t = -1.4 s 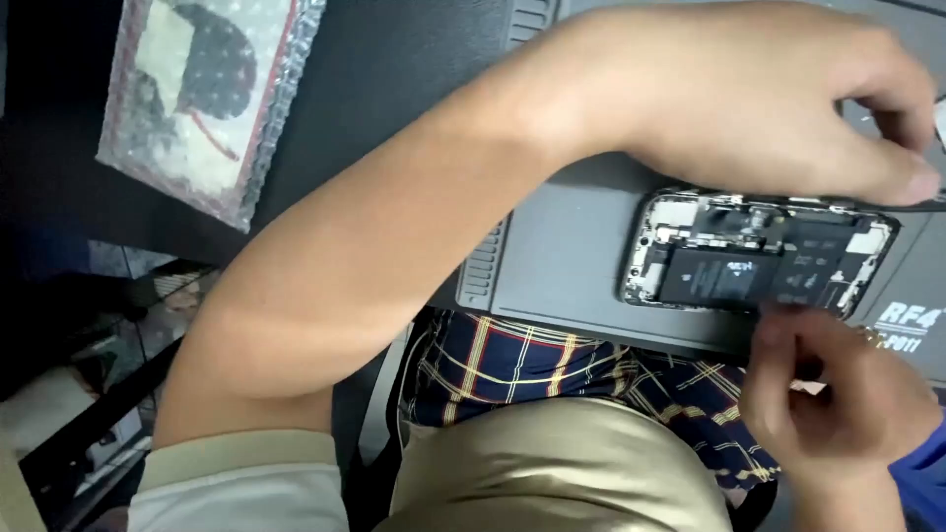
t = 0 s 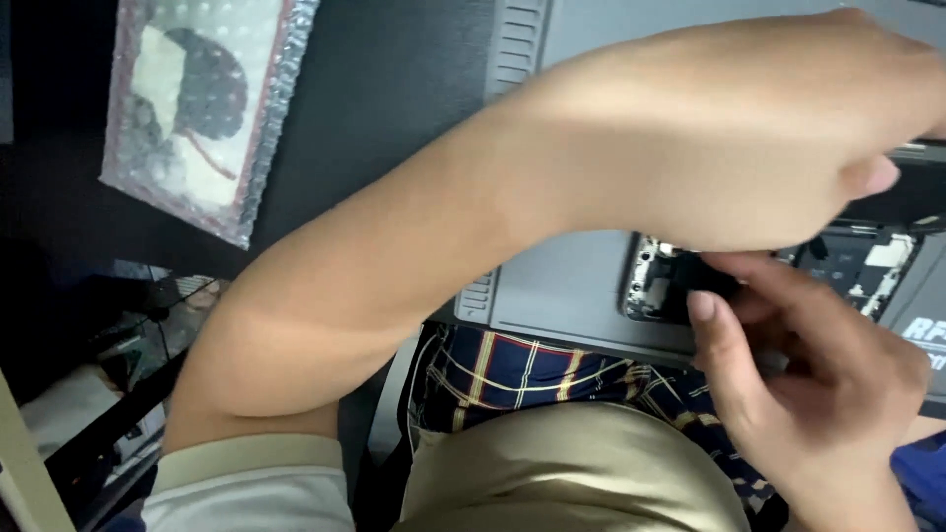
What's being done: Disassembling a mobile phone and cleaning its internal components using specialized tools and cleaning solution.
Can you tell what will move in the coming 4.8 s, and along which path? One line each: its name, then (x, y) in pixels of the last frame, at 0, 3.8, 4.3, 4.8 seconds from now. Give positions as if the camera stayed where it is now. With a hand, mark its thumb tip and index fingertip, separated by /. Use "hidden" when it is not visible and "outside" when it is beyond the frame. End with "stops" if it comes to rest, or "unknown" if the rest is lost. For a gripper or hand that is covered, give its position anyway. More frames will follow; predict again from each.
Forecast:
detached phone screen assembly: (894, 195) (469, 66) (413, 107) (413, 107)
bubble wrap pouch: (207, 96) (207, 96) (211, 40) outside
left hand: (835, 155)/outside (463, 122)/outside (294, 158)/(106, 43) (338, 148)/(260, 19)

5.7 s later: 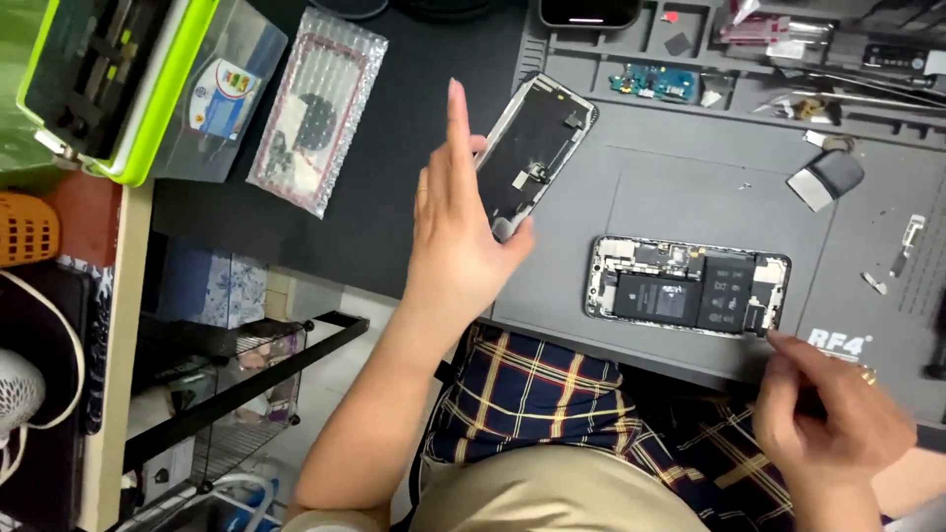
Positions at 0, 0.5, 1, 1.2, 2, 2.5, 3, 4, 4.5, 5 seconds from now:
detached phone screen assembly: (529, 157) (546, 152) (720, 265) (730, 300) (445, 121) (443, 110) (439, 133) stops
left hand: (526, 221)/(452, 96) (532, 221)/(483, 60) (617, 371)/(690, 156) (631, 380)/(740, 222) (460, 194)/(364, 64) (460, 166)/(402, 66) (643, 335)/(640, 250) (613, 303)/(616, 266) (618, 303)/(617, 244) (615, 308)/(620, 279)
right hand: (799, 351)/(777, 339) (801, 346)/(774, 339) (799, 344)/(772, 336) (804, 345)/(771, 342) (783, 349)/(773, 330) (791, 341)/(765, 331) (779, 321)/(783, 294) (705, 330)/(722, 247) (705, 324)/(724, 249) (696, 328)/(716, 252)

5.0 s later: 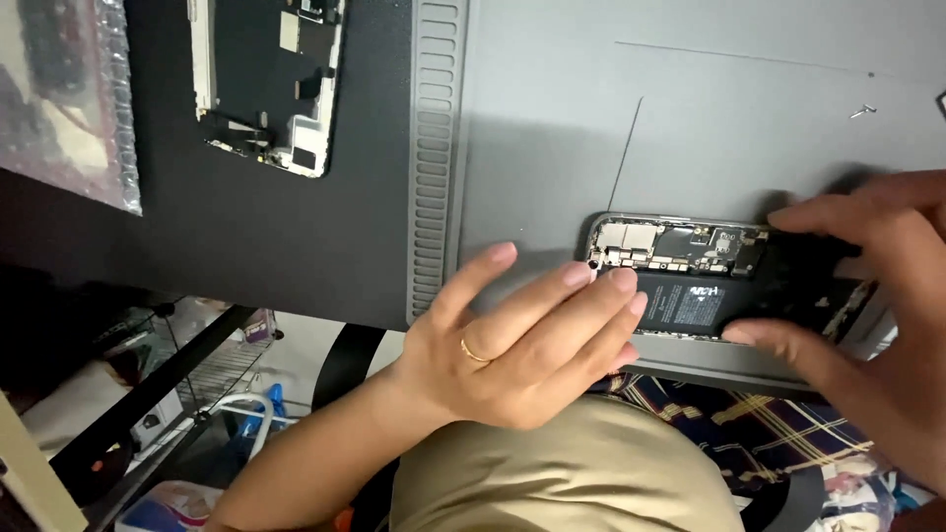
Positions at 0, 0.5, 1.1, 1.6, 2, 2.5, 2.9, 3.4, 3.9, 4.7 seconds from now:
opened phone body with exposed battery: (732, 281) (722, 299) (761, 519) outside outside outside outside outside outside outside
left hand: (637, 358)/(645, 300) (630, 330)/(639, 312) outside/(747, 458) outside outside outside outside outside outside outside
right hand: (742, 328)/(790, 212) (732, 344)/(784, 250) outside/(756, 451) outside/(904, 510) outside/(898, 524) outside outside outside outside outside

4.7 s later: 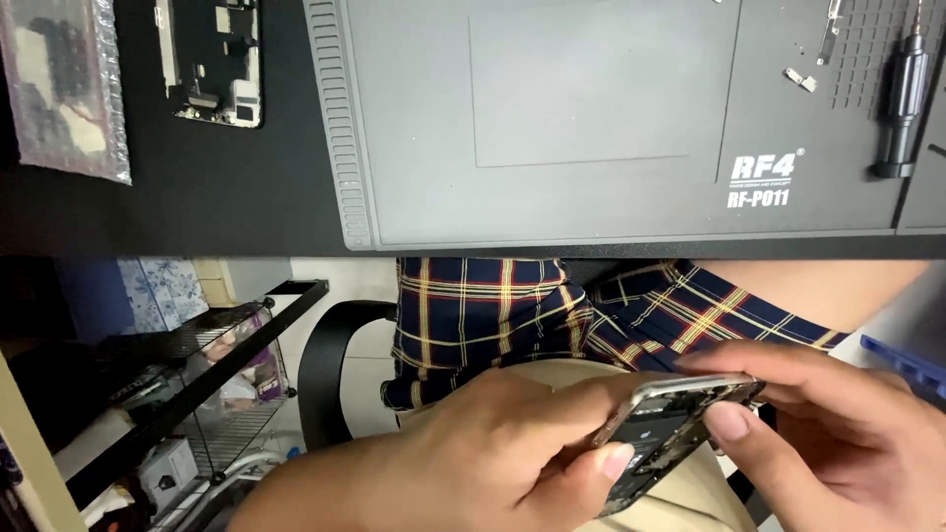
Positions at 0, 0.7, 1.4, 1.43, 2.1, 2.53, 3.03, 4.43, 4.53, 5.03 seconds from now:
opened phone body with exposed battery: (665, 440) (650, 440) (640, 404) (640, 404) (628, 425) (578, 375) (558, 336) (603, 365) (598, 360) (593, 348)
left hand: (618, 450)/(684, 378) (605, 418)/(646, 371) (599, 419)/(638, 346) (599, 421)/(638, 350) (592, 398)/(562, 406) (545, 360)/(570, 314) (525, 314)/(552, 276) (571, 326)/(603, 290) (572, 326)/(594, 298) (574, 335)/(579, 299)
right hand: (710, 407)/(693, 362) (714, 391)/(726, 304) (745, 405)/(669, 358) (746, 403)/(673, 357) (778, 377)/(767, 402) (826, 410)/(769, 392) (774, 325)/(738, 321) (658, 325)/(649, 250) (655, 320)/(654, 245) (653, 298)/(644, 256)

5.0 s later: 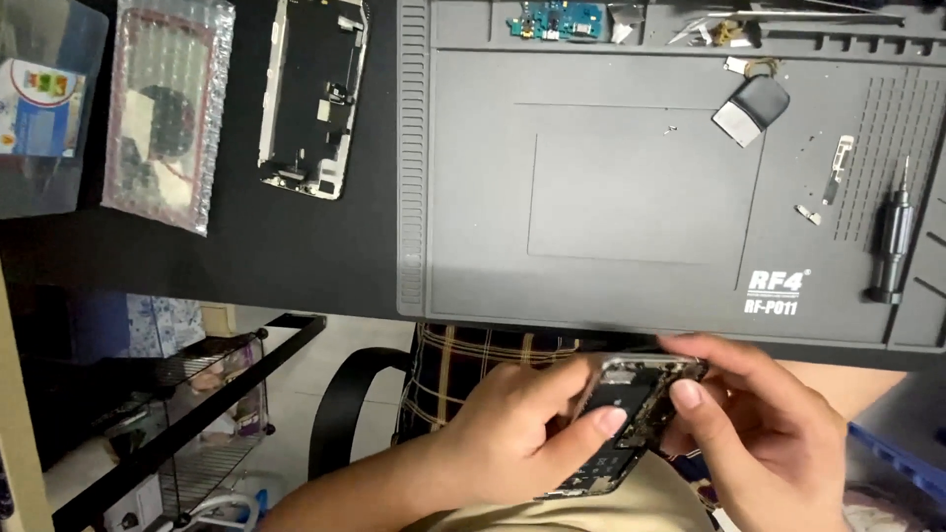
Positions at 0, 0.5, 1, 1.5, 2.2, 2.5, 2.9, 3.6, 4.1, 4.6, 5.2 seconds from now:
opened phone body with exposed battery: (624, 426) (627, 430) (625, 438) (615, 440) (621, 442) (631, 439) (633, 434) (643, 423) (607, 389) (642, 331) (634, 324)
left hand: (612, 414)/(614, 379) (613, 429)/(639, 377) (613, 427)/(627, 393) (610, 411)/(610, 413) (611, 428)/(615, 403) (615, 435)/(637, 380) (619, 432)/(644, 378) (625, 430)/(633, 394) (593, 378)/(606, 329) (605, 365)/(625, 346) (601, 368)/(615, 343)
right hand: (678, 383)/(669, 342) (676, 395)/(671, 364) (684, 395)/(676, 367) (694, 391)/(670, 357) (678, 396)/(674, 364) (679, 399)/(674, 375) (670, 400)/(672, 373) (684, 406)/(668, 340) (662, 420)/(647, 360) (698, 380)/(683, 324) (674, 382)/(671, 320)

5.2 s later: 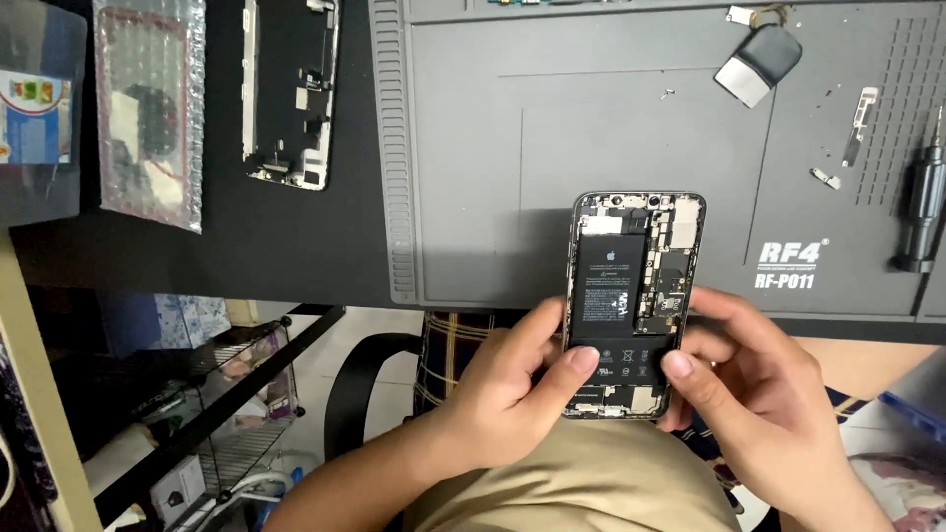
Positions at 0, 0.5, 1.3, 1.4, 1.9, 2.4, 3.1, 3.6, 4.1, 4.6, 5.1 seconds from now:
opened phone body with exposed battery: (631, 304) (618, 314) (595, 314) (594, 311) (591, 305) (593, 307) (594, 304) (595, 304) (592, 298) (582, 282) (583, 277)
left hand: (591, 352)/(609, 325) (599, 364)/(597, 327) (571, 351)/(576, 369) (565, 351)/(578, 361) (569, 350)/(589, 345) (574, 353)/(591, 344) (573, 349)/(591, 343) (562, 341)/(538, 375) (559, 338)/(539, 374) (562, 369)/(580, 347) (549, 368)/(561, 369)
right hand: (676, 363)/(675, 298) (657, 374)/(660, 305) (638, 365)/(640, 317) (635, 361)/(634, 327) (640, 355)/(617, 357) (638, 354)/(626, 367) (642, 357)/(623, 356) (642, 356)/(625, 358) (639, 355)/(632, 379) (635, 347)/(611, 351) (630, 358)/(608, 392)

